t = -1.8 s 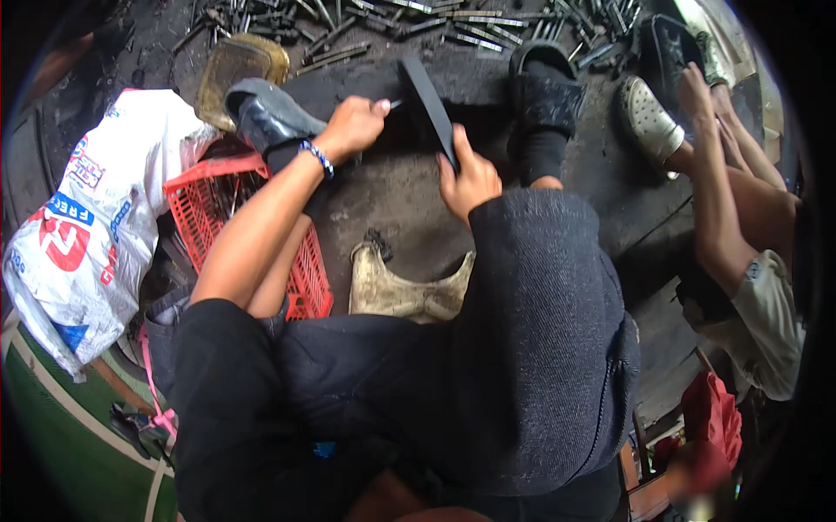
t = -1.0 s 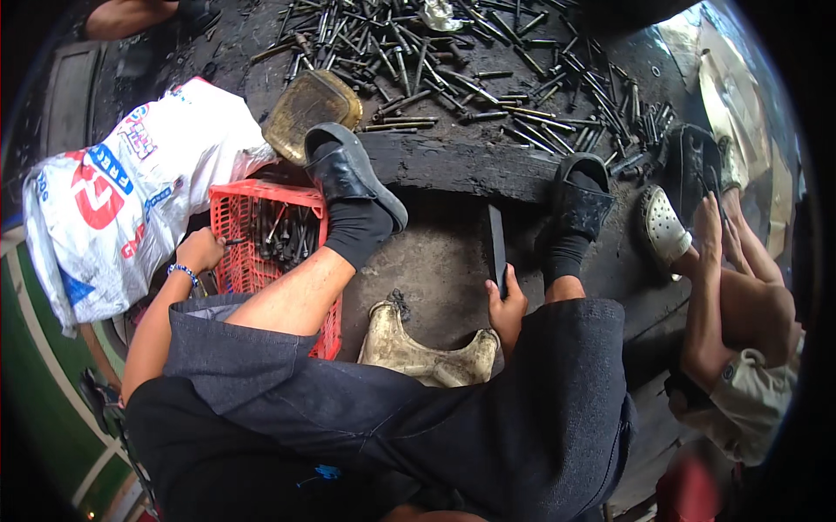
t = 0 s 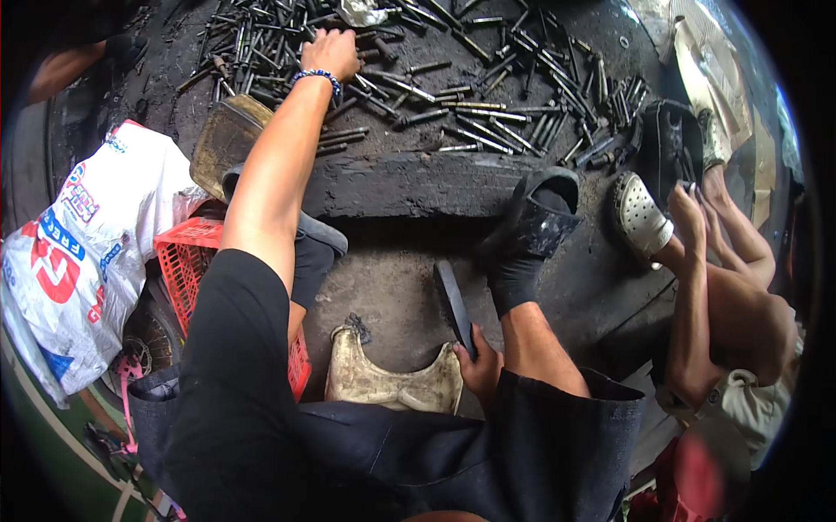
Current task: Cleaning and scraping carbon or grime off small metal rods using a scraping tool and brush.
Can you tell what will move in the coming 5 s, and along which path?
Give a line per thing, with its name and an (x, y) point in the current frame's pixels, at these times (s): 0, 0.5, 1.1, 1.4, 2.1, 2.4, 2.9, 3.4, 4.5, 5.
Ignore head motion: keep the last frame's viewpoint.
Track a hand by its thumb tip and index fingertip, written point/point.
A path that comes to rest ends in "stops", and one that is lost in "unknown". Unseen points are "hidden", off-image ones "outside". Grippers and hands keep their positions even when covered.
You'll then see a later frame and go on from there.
black wire brush: (455, 307) (464, 281) (433, 217) (453, 210) (463, 215) (415, 230) (415, 232) (424, 229) (437, 220) (422, 224)
long metal bolt: hidden (357, 89) (405, 209) (400, 212) (414, 214) (415, 203) stops
left hand: (354, 54)/(347, 38) (342, 90)/(327, 83) (382, 222)/(381, 222) (388, 227)/(383, 223) (397, 230)/(390, 217) (383, 223)/(383, 229) (378, 214)/(379, 236) stops
right hand: (455, 346)/(473, 322) (463, 328)/(482, 306) (447, 270)/(457, 238) (449, 266)/(463, 235) (456, 268)/(474, 237) (442, 271)/(455, 240) (440, 278)/(450, 246) (443, 281)/(456, 248) stops

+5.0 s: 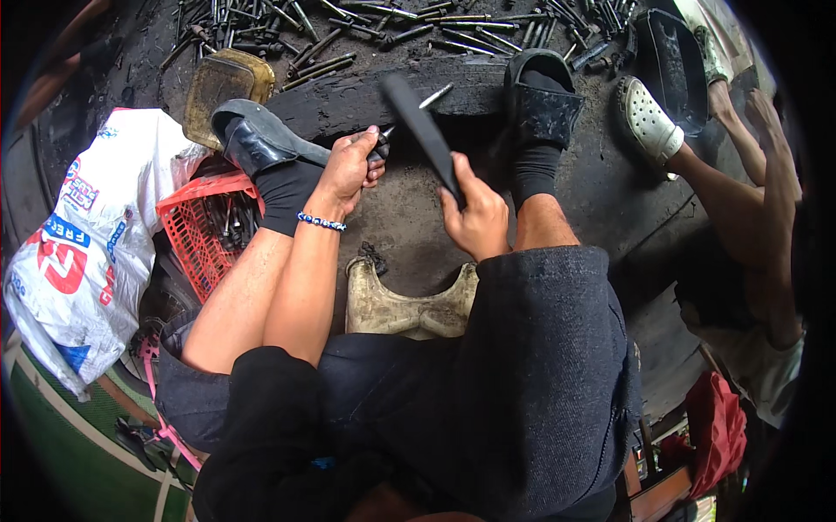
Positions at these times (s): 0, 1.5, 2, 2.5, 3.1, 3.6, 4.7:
black wire brush: (422, 130) (444, 121) (456, 127) (462, 131) (470, 131) (469, 128) (484, 158)
long metal bolt: (415, 111) (400, 118) (364, 122) (404, 146) (401, 164) (408, 157) (401, 131)
left hand: (378, 126)/(382, 149) (376, 139)/(364, 143) (367, 125)/(358, 117) (361, 116)/(372, 117) (379, 110)/(398, 126) (414, 156)/(410, 152) (397, 139)/(394, 128)
right hand: (449, 185)/(463, 148) (450, 180)/(466, 145) (459, 175)/(479, 146) (459, 181)/(481, 153) (461, 181)/(485, 153) (460, 183)/(483, 154) (475, 204)/(496, 177)

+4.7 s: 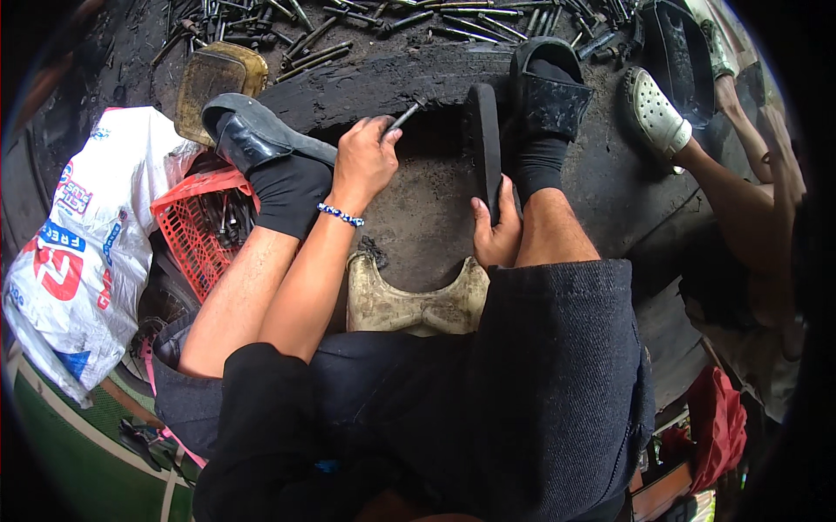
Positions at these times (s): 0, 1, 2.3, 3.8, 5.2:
black wire brush: (486, 149) (452, 110) (458, 128) (457, 145) (468, 153)
long metal bolt: (398, 121) (403, 114) (398, 112) (393, 107) (381, 107)
left hand: (395, 129)/(391, 118) (399, 123)/(393, 119) (390, 123)/(377, 128) (389, 118)/(376, 122) (377, 109)/(385, 122)
right hand: (477, 196)/(499, 168) (456, 168)/(474, 130) (458, 180)/(478, 148) (464, 197)/(479, 166) (459, 197)/(479, 163)

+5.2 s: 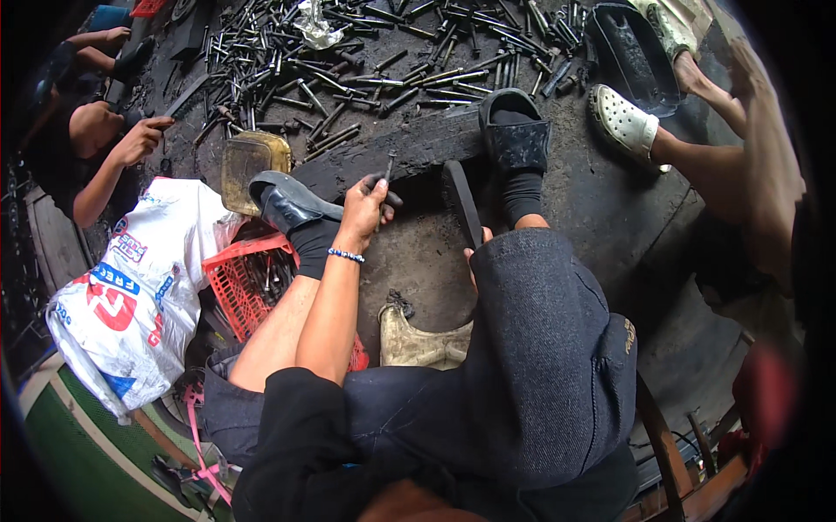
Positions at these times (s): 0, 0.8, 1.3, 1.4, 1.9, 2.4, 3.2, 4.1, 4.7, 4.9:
black wire brush: (462, 204) (460, 207) (465, 196) (459, 188) (457, 186) (462, 185) (443, 172) (428, 161) (463, 199) (438, 154)
long metal bolt: (388, 176) (384, 162) (406, 165) (401, 164) (386, 169) (402, 164) (401, 183) (404, 182) (413, 174) (403, 172)
left hand: (385, 179)/(393, 188) (395, 160)/(391, 155) (392, 179)/(380, 169) (391, 180)/(379, 172) (400, 169)/(384, 167) (382, 190)/(378, 191) (387, 198)/(383, 201) (395, 192)/(389, 207) (392, 188)/(387, 201) (390, 187)/(383, 200)
right hand: (461, 242)/(474, 211) (461, 235)/(474, 205) (460, 234)/(471, 204) (457, 233)/(468, 203) (455, 230)/(470, 199) (459, 228)/(474, 203) (456, 229)/(460, 194) (458, 218)/(465, 181) (476, 242)/(484, 209) (457, 212)/(469, 177)

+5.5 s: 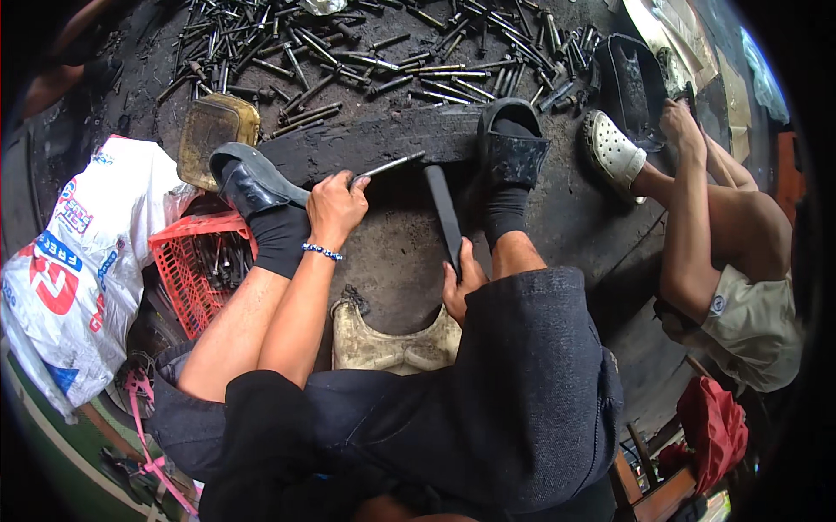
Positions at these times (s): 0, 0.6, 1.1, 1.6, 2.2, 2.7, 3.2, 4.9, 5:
black wire brush: (444, 217) (414, 163) (449, 215) (452, 241) (459, 218) (443, 189) (444, 194) (420, 191) (405, 155)
long metal bolt: (389, 166) (372, 172) (386, 156) (380, 164) (356, 174) (363, 170) stops
left hand: (364, 178)/(352, 180) (362, 183)/(353, 185) (359, 175)/(347, 181) (357, 183)/(347, 186) (341, 186)/(323, 188) (340, 176)/(325, 185) (341, 184)/(329, 191) (345, 177)/(337, 184) (347, 174)/(338, 181)
right hand: (447, 259)/(464, 228) (433, 228)/(445, 194) (453, 254)/(468, 224) (454, 279)/(469, 254) (458, 258)/(473, 239) (443, 238)/(460, 212) (442, 240)/(458, 215) (423, 223)/(437, 195) (418, 206)/(432, 176)

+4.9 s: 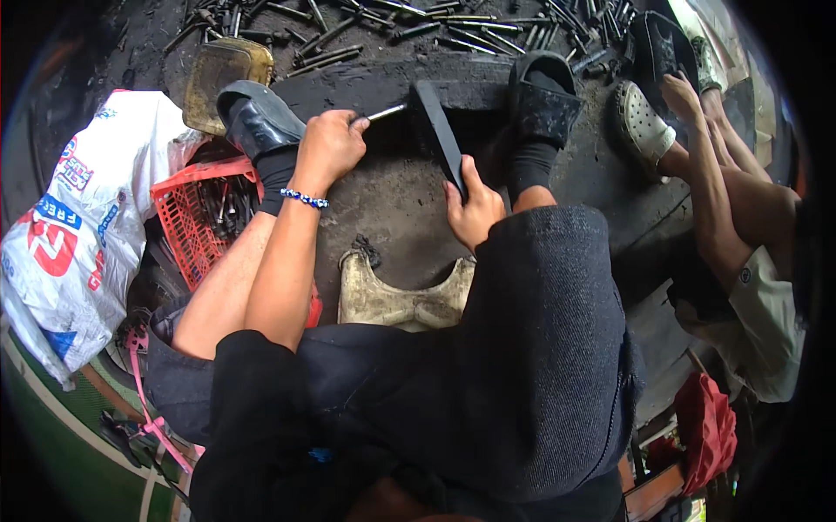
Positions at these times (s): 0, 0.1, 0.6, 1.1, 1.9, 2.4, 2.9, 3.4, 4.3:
black wire brush: (443, 137) (428, 99) (433, 119) (456, 186) (450, 163) (426, 106) (462, 165) (424, 106) (457, 179)
long metal bolt: (380, 115) (380, 110) (376, 112) (384, 110) (381, 112) (374, 109) (380, 104) (370, 108) (173, 261)
left hand: (361, 118)/(352, 126) (363, 115)/(353, 123) (360, 117)/(349, 124) (358, 115)/(346, 124) (357, 121)/(352, 113) (359, 120)/(354, 113) (355, 113)/(354, 101) (355, 117)/(351, 109) (170, 246)/(166, 245)
right hand: (444, 170)/(460, 142) (439, 153)/(456, 122) (435, 163)/(453, 135) (460, 227)/(476, 202) (456, 206)/(471, 178) (439, 160)/(456, 129) (462, 211)/(475, 189) (440, 167)/(455, 136) (462, 216)/(476, 196)

